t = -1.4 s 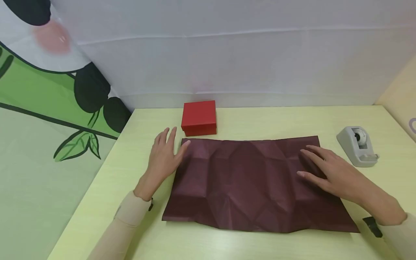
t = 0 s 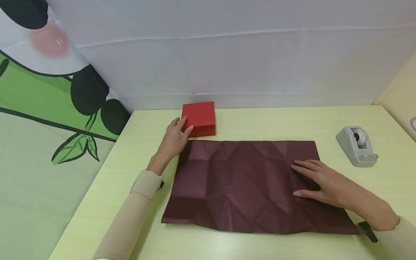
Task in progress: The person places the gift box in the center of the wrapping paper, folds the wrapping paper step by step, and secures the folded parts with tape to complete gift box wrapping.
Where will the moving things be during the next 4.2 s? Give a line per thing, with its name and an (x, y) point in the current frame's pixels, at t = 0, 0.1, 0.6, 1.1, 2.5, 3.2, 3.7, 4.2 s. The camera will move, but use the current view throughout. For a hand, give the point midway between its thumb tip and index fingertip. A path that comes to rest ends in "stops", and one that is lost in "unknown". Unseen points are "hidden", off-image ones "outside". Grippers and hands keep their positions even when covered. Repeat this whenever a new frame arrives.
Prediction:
red gift box: (199, 118) (199, 118) (198, 118) (203, 118) (226, 119) (233, 119) stops
left hand: (183, 123) (184, 122) (185, 122) (189, 123) (211, 123) (219, 122) stops
right hand: (287, 180) (287, 180) (287, 180) (287, 181) (287, 180) (287, 180) (287, 179) (287, 171)

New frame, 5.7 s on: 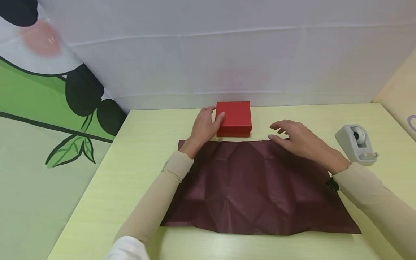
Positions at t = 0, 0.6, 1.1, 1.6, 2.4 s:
right hand: (264, 134) (254, 126) (247, 122) (242, 118) unknown

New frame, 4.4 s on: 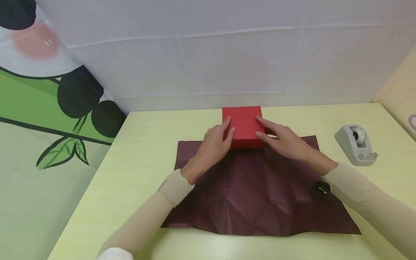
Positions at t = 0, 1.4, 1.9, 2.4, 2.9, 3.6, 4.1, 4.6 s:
red gift box: (242, 127) (244, 141) (243, 147) (243, 153) (242, 159) (244, 166) (244, 170) (244, 173)
left hand: (227, 124) (226, 139) (225, 145) (224, 151) (224, 157) (225, 165) (225, 170) (225, 172)
right hand: (251, 127) (252, 143) (252, 149) (252, 155) (251, 161) (252, 169) (252, 173) (252, 174)

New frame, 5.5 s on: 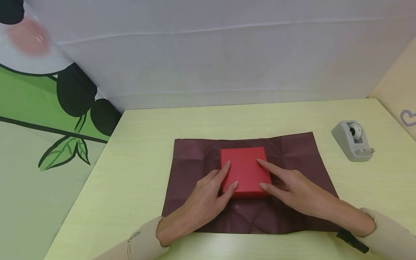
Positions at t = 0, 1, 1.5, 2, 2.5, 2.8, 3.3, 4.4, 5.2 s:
left hand: (227, 173) (228, 173) (228, 173) (229, 173) (229, 175) (229, 175) (233, 180) (235, 185) (236, 184)
right hand: (252, 174) (252, 175) (252, 174) (253, 175) (253, 175) (253, 175) (258, 172) (280, 168) (297, 162)

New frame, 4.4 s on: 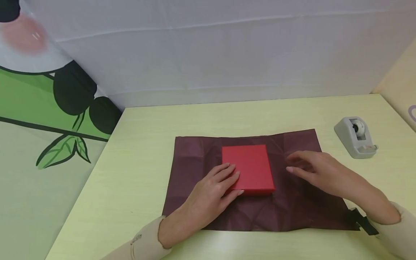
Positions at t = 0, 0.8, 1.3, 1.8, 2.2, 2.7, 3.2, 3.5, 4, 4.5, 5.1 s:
maroon and red wrapping paper: (252, 183) (252, 183) (252, 183) (252, 183) (249, 187) (251, 187) (251, 187) (247, 194) (243, 194) (239, 193) (234, 195)
left hand: (235, 183) (236, 183) (235, 183) (233, 187) (232, 188) (234, 187) (234, 188) (230, 192) (228, 193) stops
right hand: (281, 166) (298, 160) (307, 157) (310, 161) (312, 161) (312, 155) (312, 156) (313, 160) (311, 162) (310, 164) (303, 160)

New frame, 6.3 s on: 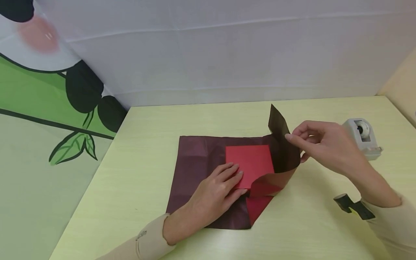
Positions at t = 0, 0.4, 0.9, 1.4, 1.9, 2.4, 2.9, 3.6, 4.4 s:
maroon and red wrapping paper: (238, 179) (234, 179) (229, 180) stops
right hand: (284, 141) (272, 141) (258, 143) (246, 146) (240, 149) (234, 153) (234, 156) (235, 162) (240, 169)

